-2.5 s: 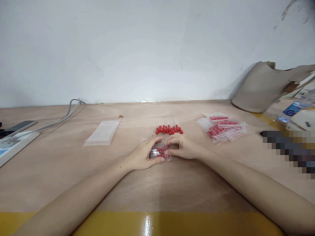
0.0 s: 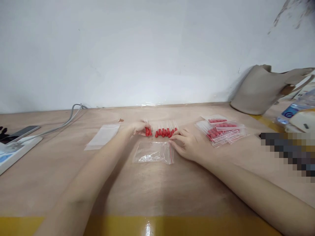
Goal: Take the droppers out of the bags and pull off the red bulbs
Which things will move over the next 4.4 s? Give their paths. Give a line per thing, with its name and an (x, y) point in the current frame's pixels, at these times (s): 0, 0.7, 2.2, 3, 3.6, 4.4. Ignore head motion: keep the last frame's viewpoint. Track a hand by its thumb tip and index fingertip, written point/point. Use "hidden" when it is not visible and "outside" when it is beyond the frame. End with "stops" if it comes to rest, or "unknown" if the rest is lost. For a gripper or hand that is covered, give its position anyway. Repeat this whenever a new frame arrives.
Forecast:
clear zip bag: (154, 153) (154, 153) (154, 153) (154, 153) (161, 156) (134, 138)
bunch of red-bulb droppers: (148, 131) (155, 132) (149, 129) (150, 130) (150, 130) hidden
left hand: (155, 126)/(153, 128) (163, 139)/(157, 124) (148, 123)/(148, 124) (149, 139)/(150, 138) (160, 157)/(163, 144) (130, 130)/(125, 131)
right hand: (171, 141)/(169, 140) (166, 140)/(168, 124) (185, 132)/(185, 126) (172, 125)/(175, 125) (173, 165)/(172, 166) (212, 118)/(210, 121)

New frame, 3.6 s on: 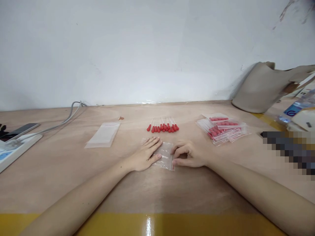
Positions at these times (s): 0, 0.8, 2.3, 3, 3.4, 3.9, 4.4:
clear zip bag: (161, 155) (134, 136) (108, 132) stops
clear zip bag: (213, 121) (210, 120) (149, 157) (149, 158) (148, 160) (150, 159) (151, 159)
left hand: (161, 156)/(163, 142) (130, 129)/(125, 129) (160, 148)/(170, 147) (162, 150)/(169, 151) (162, 148)/(163, 152) (163, 147)/(163, 151) (164, 149)/(161, 153)
right hand: (174, 164)/(173, 164) (213, 117)/(211, 119) (168, 153)/(168, 153) (168, 154)/(168, 157) (168, 153)/(168, 155) (167, 151)/(167, 153) (168, 150)/(167, 155)

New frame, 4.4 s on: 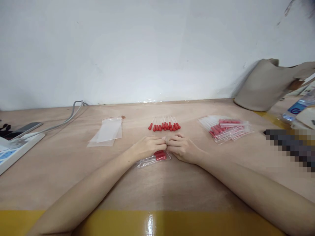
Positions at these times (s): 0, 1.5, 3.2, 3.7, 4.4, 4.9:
clear zip bag: (153, 157) (156, 147) (154, 150) (154, 147) stops
bunch of red-bulb droppers: (160, 153) (162, 144) (159, 136) (156, 123) (152, 126) (154, 126)
bunch of red-bulb droppers: (160, 157) (162, 151) (163, 147) stops
left hand: (166, 148)/(162, 151) (162, 155)/(162, 135) (160, 124)/(165, 130) (163, 118)/(160, 120) (159, 123)/(157, 124) (157, 121)/(154, 124)
right hand: (170, 148)/(169, 153) (162, 149)/(157, 145) (162, 142)/(155, 138) (172, 140)/(170, 141) stops

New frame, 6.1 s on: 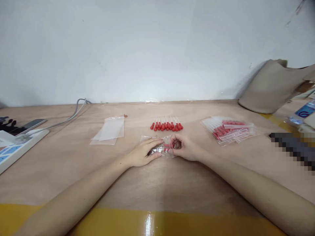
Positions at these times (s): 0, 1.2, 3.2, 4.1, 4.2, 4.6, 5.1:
clear zip bag: (160, 147) (161, 146) (111, 130) stops
clear zip bag: (230, 125) (230, 125) hidden (156, 153) (157, 154) (159, 154) (158, 156)
bunch of red-bulb droppers: (167, 146) (182, 125) (185, 127) stops
left hand: (161, 155)/(166, 141) (166, 154)/(173, 142) (114, 125)/(104, 123) (160, 142)/(160, 139) (160, 144)/(161, 142) (166, 149)/(168, 147) (167, 145)/(174, 144)
right hand: (169, 152)/(171, 147) (187, 129)/(180, 127) unknown

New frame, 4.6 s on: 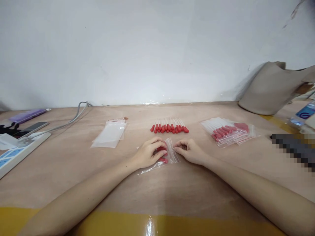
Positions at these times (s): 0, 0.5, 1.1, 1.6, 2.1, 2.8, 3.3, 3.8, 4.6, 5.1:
clear zip bag: (159, 156) (159, 158) (157, 157) (158, 156) (157, 156) (160, 149) (160, 147) (161, 146) stops
bunch of red-bulb droppers: (162, 150) (163, 152) (163, 153) (163, 153) (161, 155) (162, 145) (162, 143) (167, 142) (175, 142) (175, 137)
bunch of red-bulb droppers: (163, 160) (164, 161) (162, 160) (162, 159) (160, 158) (161, 153) (162, 148) (165, 147) stops
left hand: (166, 152)/(169, 149) (167, 148)/(174, 146) (167, 149)/(173, 150) (168, 147)/(169, 150) (165, 146)/(164, 150) (158, 153)/(161, 136) (162, 149)/(164, 139) stops
right hand: (175, 147)/(175, 151) (176, 150)/(172, 151) (174, 149)/(172, 150) (174, 150)/(174, 154) (174, 150)/(175, 155) (168, 153)/(166, 146) (165, 154)/(163, 144) (169, 149)/(165, 142) (172, 146)/(168, 141) (177, 136)/(175, 135)

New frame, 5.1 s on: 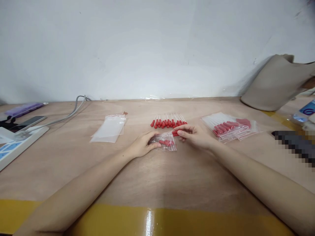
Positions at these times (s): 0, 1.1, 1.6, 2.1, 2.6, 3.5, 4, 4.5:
bunch of red-bulb droppers: (176, 132) (189, 120) (189, 119) (192, 123) (191, 124) stops
bunch of red-bulb droppers: (166, 143) (166, 143) (166, 143) (166, 143) (166, 143) (166, 141) (171, 141) (178, 133)
right hand: (178, 132)/(175, 131) (189, 122)/(190, 120) (188, 119)/(189, 117) (192, 123)/(191, 119) (192, 126)/(190, 122) (168, 144)/(165, 141) (170, 146)/(169, 143) (178, 135)/(175, 133)

